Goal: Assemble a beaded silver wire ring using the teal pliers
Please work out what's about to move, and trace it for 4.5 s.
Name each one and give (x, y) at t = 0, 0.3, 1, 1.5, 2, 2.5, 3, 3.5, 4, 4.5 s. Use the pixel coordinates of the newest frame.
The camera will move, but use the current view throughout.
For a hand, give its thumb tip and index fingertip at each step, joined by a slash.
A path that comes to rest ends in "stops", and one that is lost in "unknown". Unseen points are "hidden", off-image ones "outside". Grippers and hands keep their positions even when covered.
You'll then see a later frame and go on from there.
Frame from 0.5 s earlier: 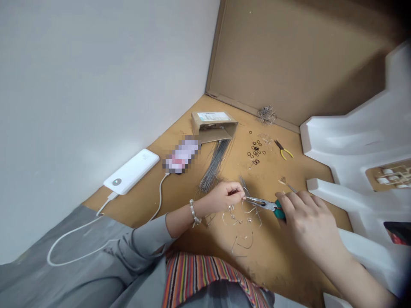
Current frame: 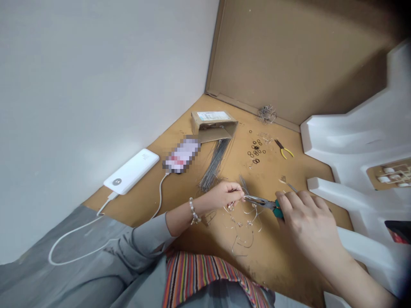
teal-handled long-nose pliers: (274, 205) (275, 207) (274, 212) (273, 211) (275, 212) stops
left hand: (244, 194)/(241, 203) (245, 196)/(243, 204) (245, 198)/(244, 203) (246, 199)/(242, 203) (245, 198)/(241, 203) (245, 199)/(241, 203) stops
right hand: (285, 206)/(281, 199) (287, 207)/(281, 202) (282, 218)/(277, 214) (286, 215)/(281, 212) (291, 216)/(285, 216) (290, 215)/(286, 218) (293, 218)/(286, 220) (294, 219)/(287, 221) (291, 223)/(286, 223) (294, 218)/(288, 222)

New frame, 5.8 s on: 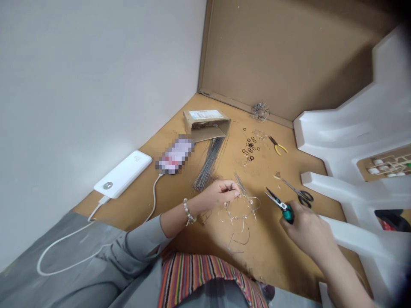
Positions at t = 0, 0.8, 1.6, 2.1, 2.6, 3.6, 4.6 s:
teal-handled long-nose pliers: (285, 208) (273, 209) stops
beaded silver wire ring: (241, 205) (240, 205) (236, 203) (235, 204) (235, 204) (233, 203) (234, 199)
left hand: (239, 194)/(235, 198) (240, 193)/(236, 198) (238, 190)/(235, 195) (236, 186)/(236, 194) (236, 192)/(235, 196) (238, 189)/(234, 195) (236, 185)/(231, 191)
right hand: (288, 214)/(289, 213) (269, 210)/(272, 199) (249, 192)/(247, 192) (247, 194)/(246, 194) (243, 195)/(242, 194) (241, 197)/(239, 192) (242, 195)/(240, 188)

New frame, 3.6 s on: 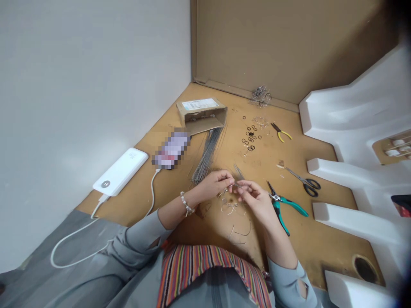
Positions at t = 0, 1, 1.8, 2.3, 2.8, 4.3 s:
right hand: (238, 189)/(237, 184) (240, 187)/(239, 179) (237, 188)/(235, 186) (237, 187)/(238, 186) (236, 188)/(236, 185) (230, 195)/(229, 189)

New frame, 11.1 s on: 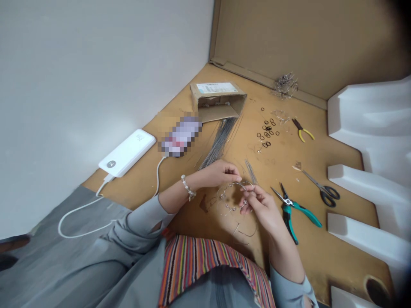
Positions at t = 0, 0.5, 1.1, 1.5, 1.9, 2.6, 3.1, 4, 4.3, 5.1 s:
beaded silver wire ring: (235, 196) (234, 198) (234, 196) (234, 198) (236, 200) (239, 193) (240, 192) (242, 191) (241, 188) (241, 178)
left hand: (242, 180)/(238, 183) (241, 181)/(238, 185) (241, 180)/(237, 183) (242, 182)/(238, 186) (245, 183)/(240, 188) (246, 177)/(243, 179) (243, 178)/(242, 180) (249, 180)/(249, 185) (248, 172)/(246, 181) (241, 161)/(240, 169)
right hand: (243, 191)/(242, 192) (244, 190)/(241, 189) (251, 193)/(242, 187) (245, 189)/(242, 189) (245, 190)/(243, 192) (248, 187)/(246, 187) (248, 188)/(246, 183) (248, 189)/(244, 185) (249, 190)/(246, 183) (274, 205)/(282, 191)

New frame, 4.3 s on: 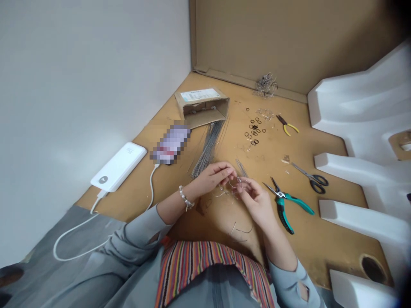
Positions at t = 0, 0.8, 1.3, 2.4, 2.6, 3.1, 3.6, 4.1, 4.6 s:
teal-handled long-nose pliers: (282, 196) (282, 198) (282, 200) (265, 192) (267, 193) (267, 194) (268, 194) (271, 194) (280, 190)
beaded silver wire ring: (231, 187) (230, 176) (227, 177) (228, 183) (229, 183) (228, 183) (228, 182) (227, 180) (231, 184)
left hand: (235, 171)/(235, 179) (227, 161)/(228, 169) (224, 160)/(226, 167) (231, 170)/(234, 178) (231, 169)/(234, 177) (229, 169)/(233, 177) (232, 170)/(235, 178) (229, 164)/(232, 172) (229, 164)/(230, 172)
right hand: (238, 187)/(237, 181) (266, 199)/(272, 185) (286, 212)/(291, 197) (277, 202)/(276, 188) (278, 204)/(277, 190) (278, 204)/(277, 191) (280, 206)/(275, 193) (283, 205)/(278, 192) (280, 198)/(289, 190)

